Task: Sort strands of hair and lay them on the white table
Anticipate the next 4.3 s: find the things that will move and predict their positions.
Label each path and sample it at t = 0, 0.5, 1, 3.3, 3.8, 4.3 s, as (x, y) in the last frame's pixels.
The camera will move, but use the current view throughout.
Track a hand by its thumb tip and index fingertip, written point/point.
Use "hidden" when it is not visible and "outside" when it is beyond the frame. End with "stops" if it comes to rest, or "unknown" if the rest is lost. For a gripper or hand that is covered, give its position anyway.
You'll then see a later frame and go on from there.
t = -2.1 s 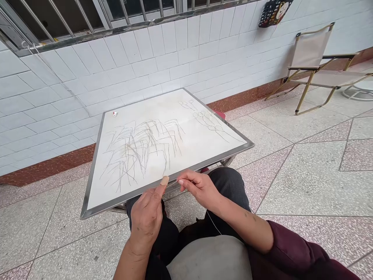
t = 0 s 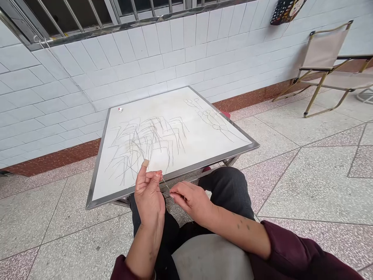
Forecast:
thin hair strand: (169, 190) (161, 198) (172, 182) hidden hidden hidden
thin hair strand: hidden hidden hidden hidden (187, 112) (178, 126)
left hand: (159, 172)/(146, 161) (139, 168)/(124, 159) (166, 165)/(155, 156) unknown
right hand: (172, 195)/(170, 197) (176, 215)/(176, 219) (171, 186)/(173, 190) (187, 113)/(188, 111) (185, 117)/(187, 116) (180, 123)/(178, 124)

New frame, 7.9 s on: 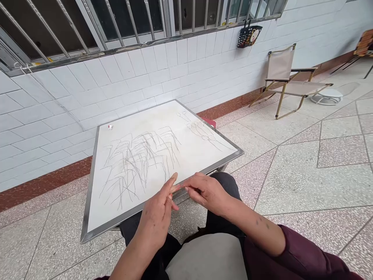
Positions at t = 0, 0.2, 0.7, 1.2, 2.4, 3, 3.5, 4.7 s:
thin hair strand: (183, 188) (183, 188) (184, 188) (186, 191) (197, 208) (193, 207) (201, 207) (194, 204)
left hand: (173, 194)/(176, 175) (173, 195)/(178, 176) (176, 198)/(179, 177) (176, 199)/(173, 181) (176, 197)/(173, 184) (167, 196)/(168, 184) (176, 207)/(178, 187) (168, 201)/(164, 182)
right hand: (188, 188)/(182, 189) (188, 188)/(185, 190) (187, 187)/(183, 193) (186, 189)/(184, 195) (183, 194)/(181, 199) (184, 194)/(177, 195) (186, 197)/(181, 203) (182, 192)/(177, 196)

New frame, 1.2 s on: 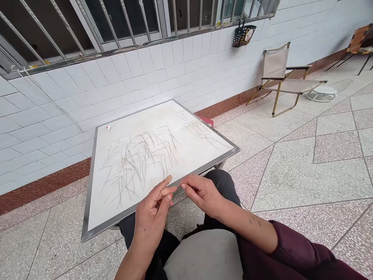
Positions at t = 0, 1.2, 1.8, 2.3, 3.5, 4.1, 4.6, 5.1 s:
thin hair strand: (182, 187) (192, 203) (189, 202) (196, 202) (189, 199) (176, 195) (173, 197) (171, 199)
left hand: (172, 194)/(170, 178) (172, 193)/(170, 181) (163, 192)/(165, 181) (173, 202)/(175, 184) (165, 197)/(161, 179) (169, 195)/(168, 182) stops
right hand: (183, 185)/(180, 191) (180, 190)/(178, 195) (180, 190)/(174, 191) (182, 192)/(177, 198) (178, 188)/(173, 192) (176, 196)/(176, 192) (173, 196)/(175, 196) (170, 200)/(174, 202)

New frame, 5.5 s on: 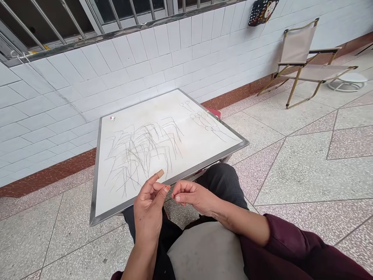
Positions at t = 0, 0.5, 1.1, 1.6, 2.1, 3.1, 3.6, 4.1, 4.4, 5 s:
thin hair strand: (172, 194) (169, 192) (169, 191) (169, 189) (171, 188) (171, 190) (169, 192) (160, 193) (164, 189) (166, 192)
left hand: (167, 185)/(162, 172) (165, 183)/(157, 171) (166, 184)/(159, 170) (167, 183)/(161, 172) (169, 182)/(163, 172) (165, 183)/(160, 173) (156, 183)/(150, 174) (152, 181)/(144, 171) (160, 183)/(154, 171) (167, 186)/(162, 172)
right hand: (174, 199)/(175, 197) (172, 194)/(172, 197) (172, 193)/(166, 194) (175, 191)/(168, 192) (176, 190)/(171, 194) (179, 193)/(176, 197) (183, 198)/(180, 199) (187, 188)/(185, 182) (174, 190)/(171, 191) (177, 191)/(173, 196)

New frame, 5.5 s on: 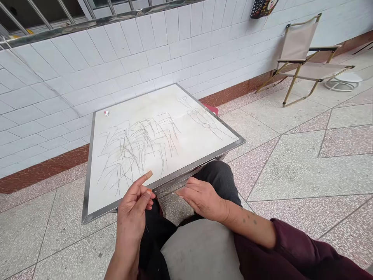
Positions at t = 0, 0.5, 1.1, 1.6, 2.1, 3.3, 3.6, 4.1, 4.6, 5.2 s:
thin hair strand: (157, 192) (151, 194) (172, 190) (177, 196) (186, 200) (198, 194) (198, 197) (194, 190) (184, 184) (185, 184)
left hand: (149, 188)/(147, 174) (148, 185)/(144, 170) (160, 192)/(153, 174) (162, 192)/(160, 176) (167, 197)/(167, 178) (155, 185)/(155, 172) (157, 187)/(154, 171) (140, 181)/(139, 170) (189, 194)/(194, 197) (144, 178)/(147, 172)
right hand: (184, 194)/(179, 198) (178, 193)/(172, 185) (173, 190)/(165, 188) (172, 191)/(165, 192) (172, 193)/(171, 198) (184, 178)/(183, 179) (186, 174)/(178, 177) (185, 167)/(181, 169) (178, 163)/(176, 162) (177, 166)/(175, 166)

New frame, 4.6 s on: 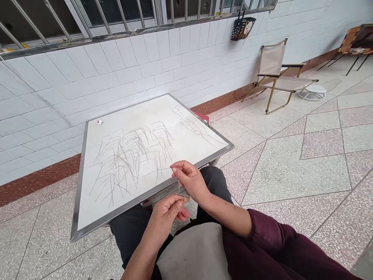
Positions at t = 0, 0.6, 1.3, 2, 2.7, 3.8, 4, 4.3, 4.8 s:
thin hair strand: (179, 189) (180, 190) (165, 179) (167, 176) (166, 182) (162, 189) (160, 188) (157, 190) (156, 196)
left hand: (184, 199)/(190, 201) (140, 185)/(143, 180) (161, 178)/(158, 162) (165, 173)/(157, 161) (163, 176)/(154, 165) (158, 179)/(153, 170) (156, 180)/(151, 170) (149, 178)/(143, 169) (139, 179)/(132, 169)
right hand: (173, 169)/(171, 168) (172, 172)/(170, 172) (169, 177)/(168, 180) (170, 175)/(168, 175) (171, 183)/(165, 185) (166, 191)/(164, 192) (166, 192)/(162, 194) (166, 194)/(161, 195) (178, 208)/(179, 210)

